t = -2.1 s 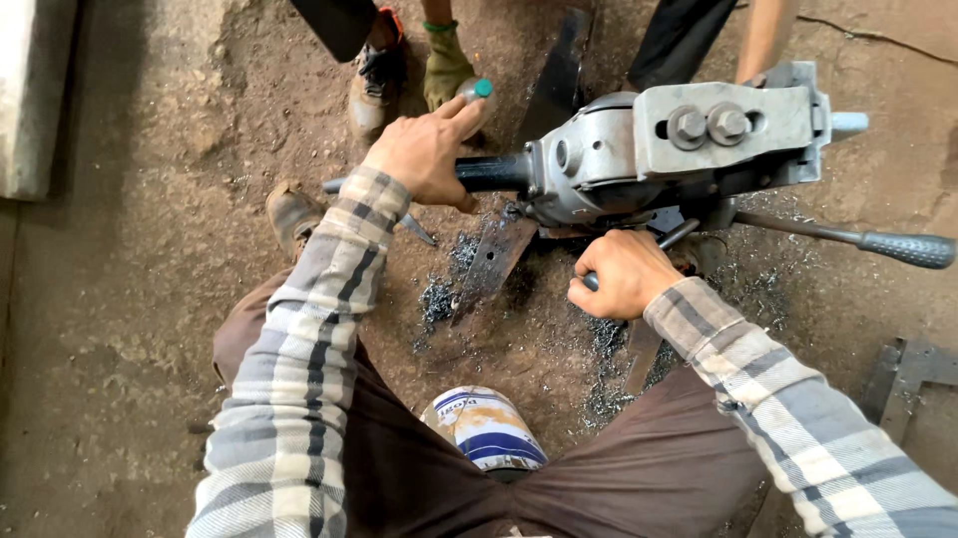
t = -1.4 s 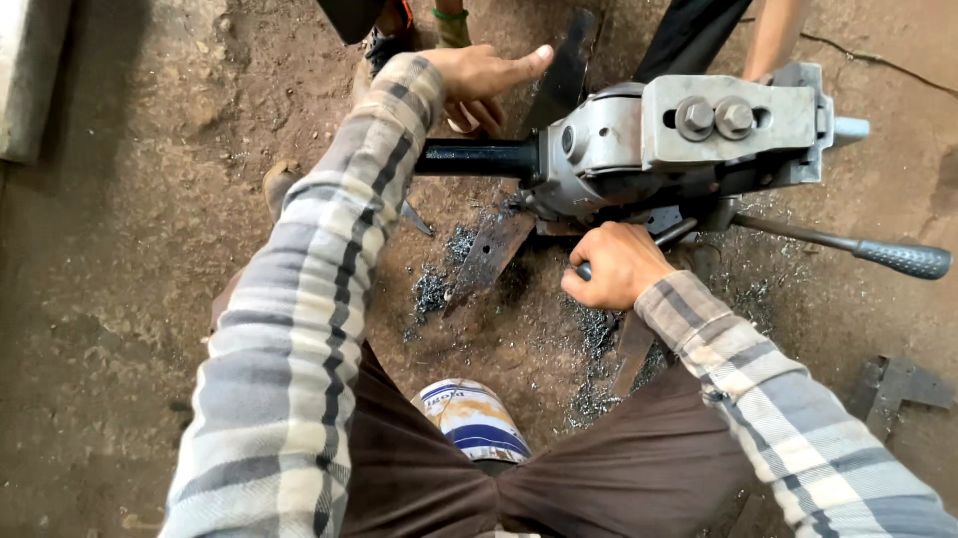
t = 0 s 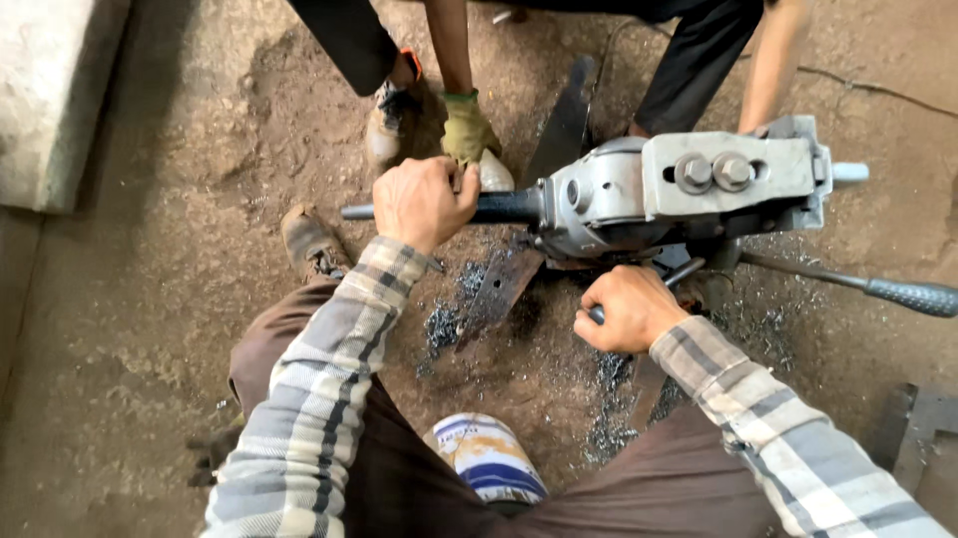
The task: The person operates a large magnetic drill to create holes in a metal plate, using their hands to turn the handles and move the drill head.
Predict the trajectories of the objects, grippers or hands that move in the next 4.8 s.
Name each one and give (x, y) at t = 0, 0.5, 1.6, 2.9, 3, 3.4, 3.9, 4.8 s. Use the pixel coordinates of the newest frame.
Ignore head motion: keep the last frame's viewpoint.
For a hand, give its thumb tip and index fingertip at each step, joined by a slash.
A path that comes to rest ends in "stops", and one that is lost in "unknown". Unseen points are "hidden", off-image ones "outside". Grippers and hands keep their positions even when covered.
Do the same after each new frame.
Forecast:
left hand: (475, 170)/(452, 196) (474, 156)/(447, 183) (463, 161)/(441, 186) (464, 152)/(448, 177) (467, 152)/(449, 175) (465, 155)/(451, 169) (465, 151)/(447, 175) (443, 206)/(429, 201)

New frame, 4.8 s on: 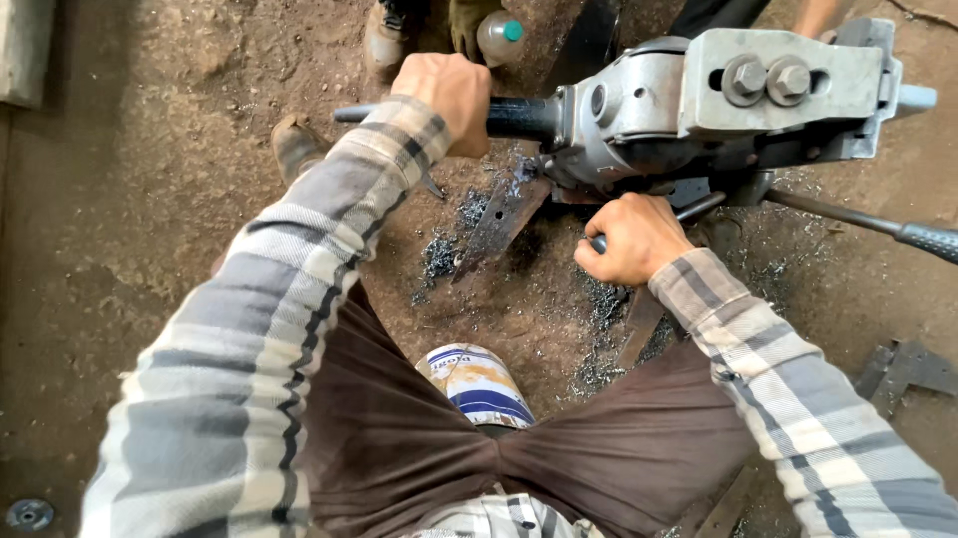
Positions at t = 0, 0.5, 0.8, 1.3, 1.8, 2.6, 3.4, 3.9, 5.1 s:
spoked drill feed handle with black grips: (747, 190) (746, 196) (750, 199) (758, 181) (767, 191) (768, 216) (765, 220) (764, 209) (754, 205)
left hand: (457, 128)/(443, 121) (457, 129)/(451, 107) (458, 126)/(454, 103) (473, 141)/(457, 114) (484, 152)/(469, 124) (490, 169)/(478, 145) (494, 177)/(483, 150) (496, 162)/(484, 134) (464, 135)/(458, 108)
right hand: (588, 254)/(602, 252) (590, 253)/(604, 249) (591, 256)/(606, 255) (584, 245)/(599, 238) (596, 250)/(609, 245) (595, 260)/(610, 254) (600, 270)/(614, 267) (599, 259)/(611, 254) (588, 247)/(603, 244)

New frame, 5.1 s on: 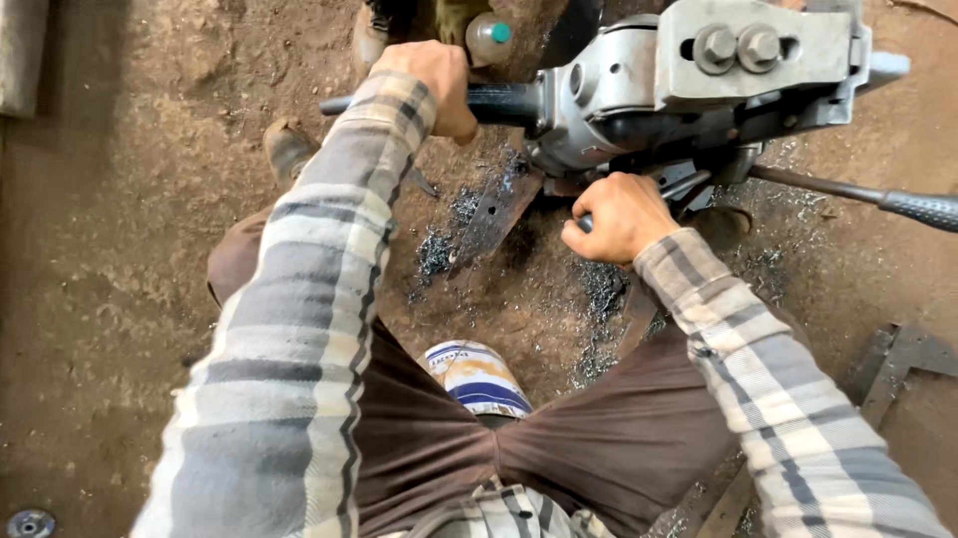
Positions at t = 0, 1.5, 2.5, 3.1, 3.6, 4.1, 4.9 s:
left hand: (443, 117)/(436, 93) (438, 112)/(427, 92) (442, 123)/(434, 101) (435, 124)/(426, 110) (443, 126)/(433, 106) (444, 125)/(433, 103) (438, 123)/(432, 99)
right hand: (572, 221)/(587, 219) (572, 228)/(592, 232) (569, 231)/(586, 231) (572, 237)/(594, 246) (571, 234)/(586, 236) (570, 228)/(589, 232) (566, 228)/(581, 226)

